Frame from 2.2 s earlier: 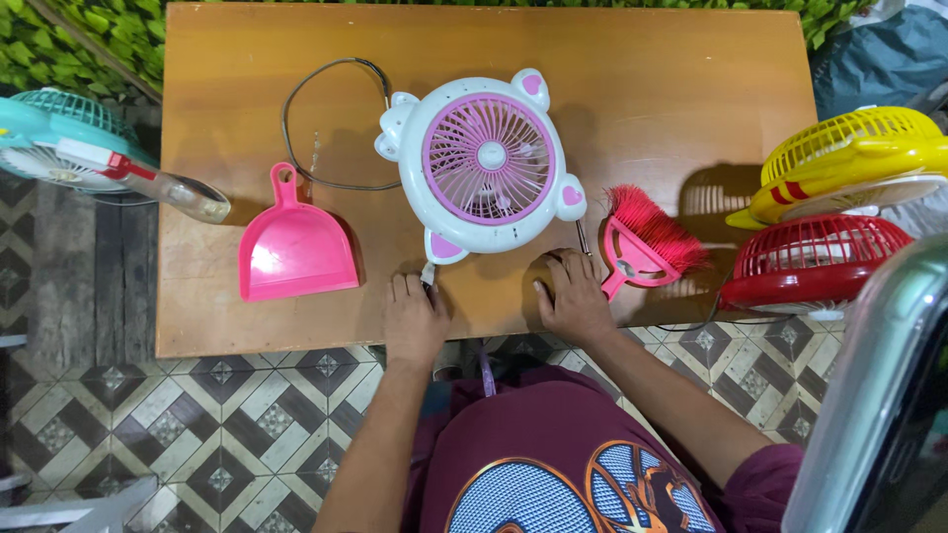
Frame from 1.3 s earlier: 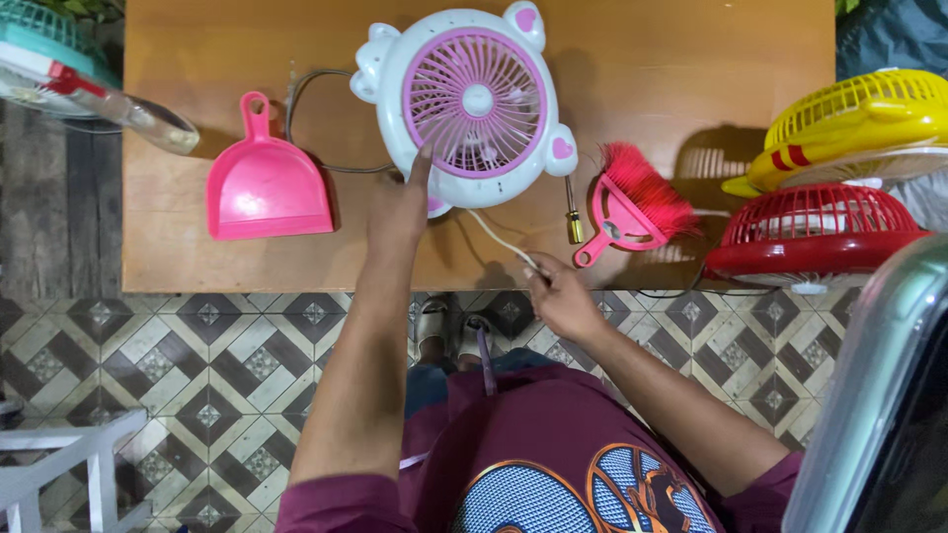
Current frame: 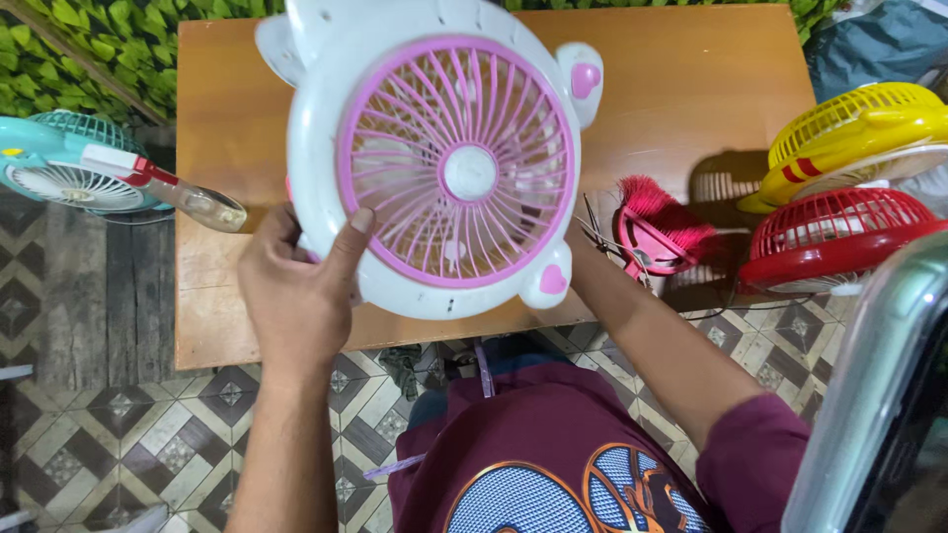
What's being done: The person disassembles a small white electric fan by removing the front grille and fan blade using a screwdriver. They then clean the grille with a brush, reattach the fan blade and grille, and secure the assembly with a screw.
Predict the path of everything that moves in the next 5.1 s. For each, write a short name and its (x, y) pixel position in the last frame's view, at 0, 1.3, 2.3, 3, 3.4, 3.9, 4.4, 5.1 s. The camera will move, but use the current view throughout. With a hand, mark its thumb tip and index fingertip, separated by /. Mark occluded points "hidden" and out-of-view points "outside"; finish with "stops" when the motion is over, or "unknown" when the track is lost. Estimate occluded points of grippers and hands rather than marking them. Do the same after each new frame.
white and pink cat-shaped fan with cord: (447, 160) (457, 218) (424, 123) (490, 205) (537, 235) (440, 137) (526, 230) (497, 218)
left hand: (369, 217)/(341, 219) (431, 254)/(381, 236) (349, 207)/(381, 200) (415, 268)/(451, 268) (457, 262)/(478, 287) (378, 221)/(411, 209) (439, 256)/(447, 273) (413, 264)/(369, 229)
right hand: (536, 209)/(546, 187) (681, 201)/(667, 198) (560, 333)/(556, 313) (686, 98)/(673, 103) (625, 88)/(621, 102) (587, 238)/(570, 264) (610, 186)/(591, 173) (611, 203)/(579, 199)

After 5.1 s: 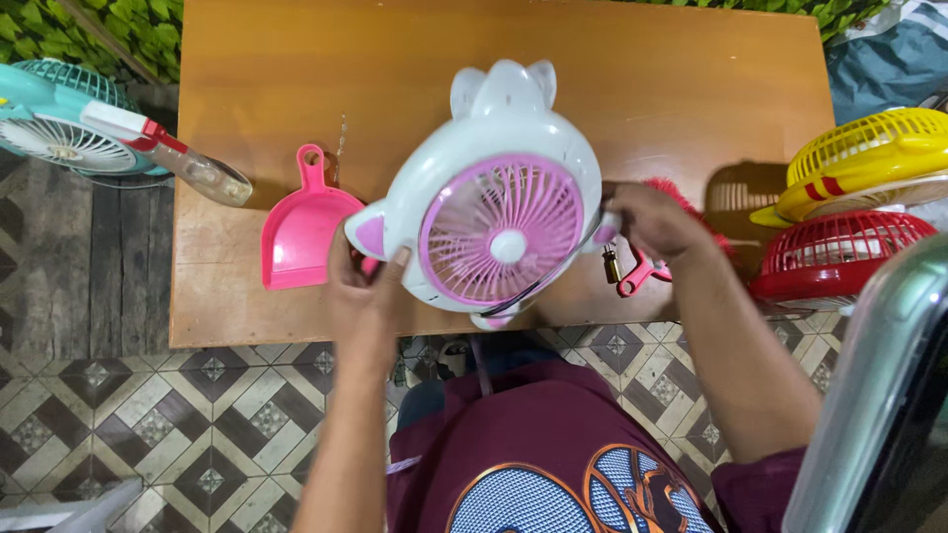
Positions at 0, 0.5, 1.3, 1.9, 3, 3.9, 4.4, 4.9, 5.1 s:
white and pink cat-shaped fan with cord: (496, 212) (531, 245) (615, 264) (592, 336) (553, 341) (484, 321) (460, 310) (433, 303) (433, 299)
left hand: (415, 249)/(371, 213) (483, 246)/(416, 190) (491, 306)/(472, 248) (499, 369)/(496, 327) (463, 372)/(462, 330) (400, 361)/(397, 324) (370, 354)/(366, 313) (357, 364)/(350, 334) (357, 368)/(346, 341)
right hand: (607, 202)/(576, 198) (599, 302)/(588, 246) (627, 350)/(629, 318) (604, 414)/(596, 394) (561, 424)/(557, 404) (498, 403)/(497, 380) (477, 392)/(477, 369) (471, 378)/(467, 371) (473, 369)/(467, 356)

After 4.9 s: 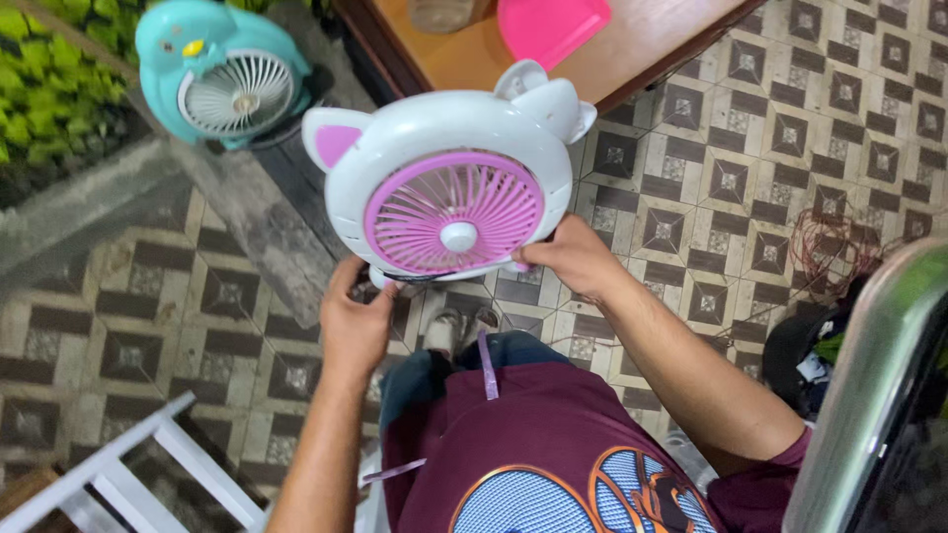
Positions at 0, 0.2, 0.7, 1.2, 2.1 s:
white and pink cat-shaped fan with cord: (449, 188) (448, 182) (418, 206) (439, 152) (457, 151)
left hand: (396, 279)/(376, 253) (398, 283)/(376, 260) (396, 282)/(368, 258) (425, 237)/(397, 213) (435, 233)/(402, 214)
right hand: (519, 253)/(512, 247) (517, 243)/(507, 231) (485, 234)/(468, 216) (496, 172)/(484, 160) (503, 166)/(492, 153)

